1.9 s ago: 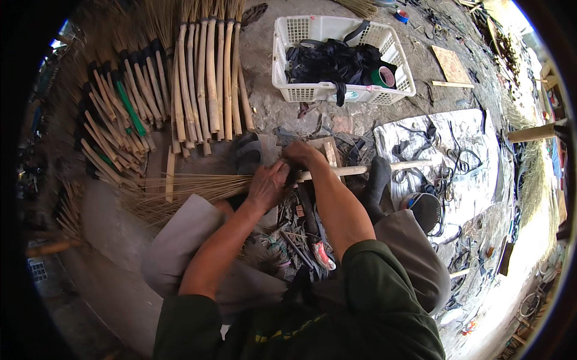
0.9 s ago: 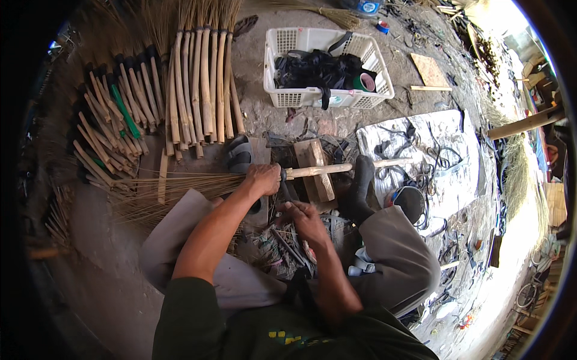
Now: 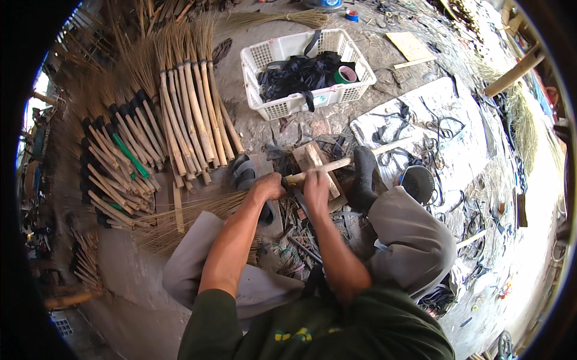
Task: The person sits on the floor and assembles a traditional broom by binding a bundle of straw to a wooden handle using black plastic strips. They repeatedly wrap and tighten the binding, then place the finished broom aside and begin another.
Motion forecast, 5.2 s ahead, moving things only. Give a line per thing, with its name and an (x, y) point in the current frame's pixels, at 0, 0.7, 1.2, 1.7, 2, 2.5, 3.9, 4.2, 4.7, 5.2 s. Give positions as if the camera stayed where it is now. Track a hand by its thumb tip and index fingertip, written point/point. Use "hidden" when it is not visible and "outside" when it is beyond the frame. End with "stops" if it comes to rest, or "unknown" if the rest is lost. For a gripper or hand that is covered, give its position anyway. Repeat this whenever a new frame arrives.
black binding strip: (292, 187) (286, 181) (279, 173) (282, 187) (286, 185) (281, 178) (284, 186) stops
left hand: (280, 193)/(275, 185) (282, 194)/(276, 181) (286, 194)/(278, 179) (277, 193)/(275, 188) (279, 196)/(272, 183) (285, 195)/(276, 181) (283, 196)/(275, 182) (278, 197)/(274, 196) (274, 185)/(271, 179) (279, 191)/(274, 182)
right hand: (303, 170)/(302, 166) (280, 167)/(277, 173) (265, 139)/(270, 139) (282, 195)/(279, 202) (281, 176)/(278, 181) (281, 148)/(282, 155) (300, 169)/(297, 173) (283, 191)/(281, 189) (284, 190)/(284, 197) (285, 191)/(288, 198)

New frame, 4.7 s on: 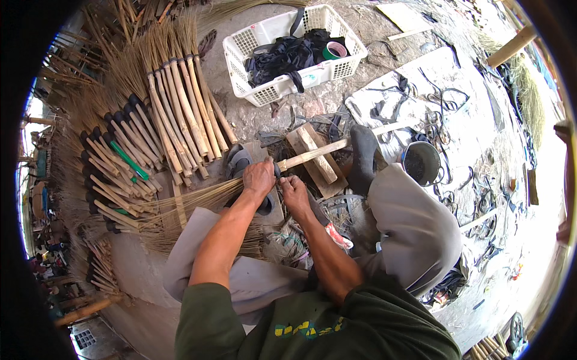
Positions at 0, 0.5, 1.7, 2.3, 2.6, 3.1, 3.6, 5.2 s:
left hand: (271, 172)/(267, 167) (276, 178)/(270, 170) (277, 176)/(274, 171) (278, 171)/(272, 167) (277, 175)/(275, 167) (279, 176)/(282, 157) (275, 178)/(273, 171) (278, 171)/(273, 160)
right hand: (280, 177)/(281, 184) (282, 178)/(286, 185) (281, 174)/(285, 180) (283, 177)/(286, 184) (283, 173)/(285, 182) (290, 172)/(290, 166) (284, 161)/(285, 157) (414, 164)/(417, 166)

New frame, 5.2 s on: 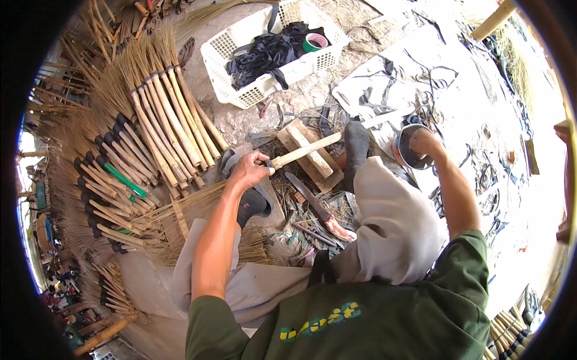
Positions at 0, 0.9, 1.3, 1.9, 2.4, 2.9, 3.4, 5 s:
metal hammer: (315, 235) (315, 235) (315, 235) (315, 235) (315, 235) (315, 235) (318, 236) (290, 172)
right hand: (410, 147)/(413, 149) (406, 145)/(409, 145) (416, 117)/(418, 114) (279, 161)/(281, 154) (280, 162)/(282, 154) (274, 160)/(281, 156) (309, 230)/(312, 219) (296, 178)/(299, 189)

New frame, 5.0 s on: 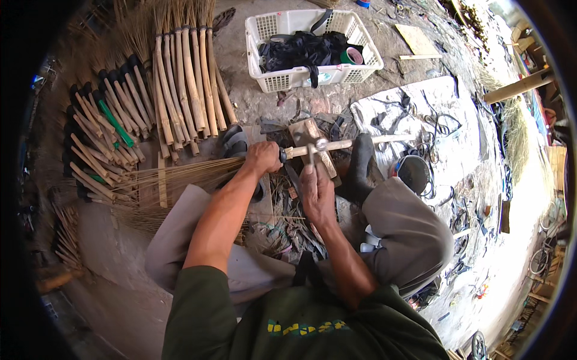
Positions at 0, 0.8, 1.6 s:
metal hammer: (313, 160) (313, 157) (298, 206)
left hand: (277, 165)/(271, 157) (272, 161)/(271, 158) (292, 163)/(287, 146)
right hand: (310, 169)/(306, 182) (304, 170)/(306, 173) (287, 210)/(293, 213)

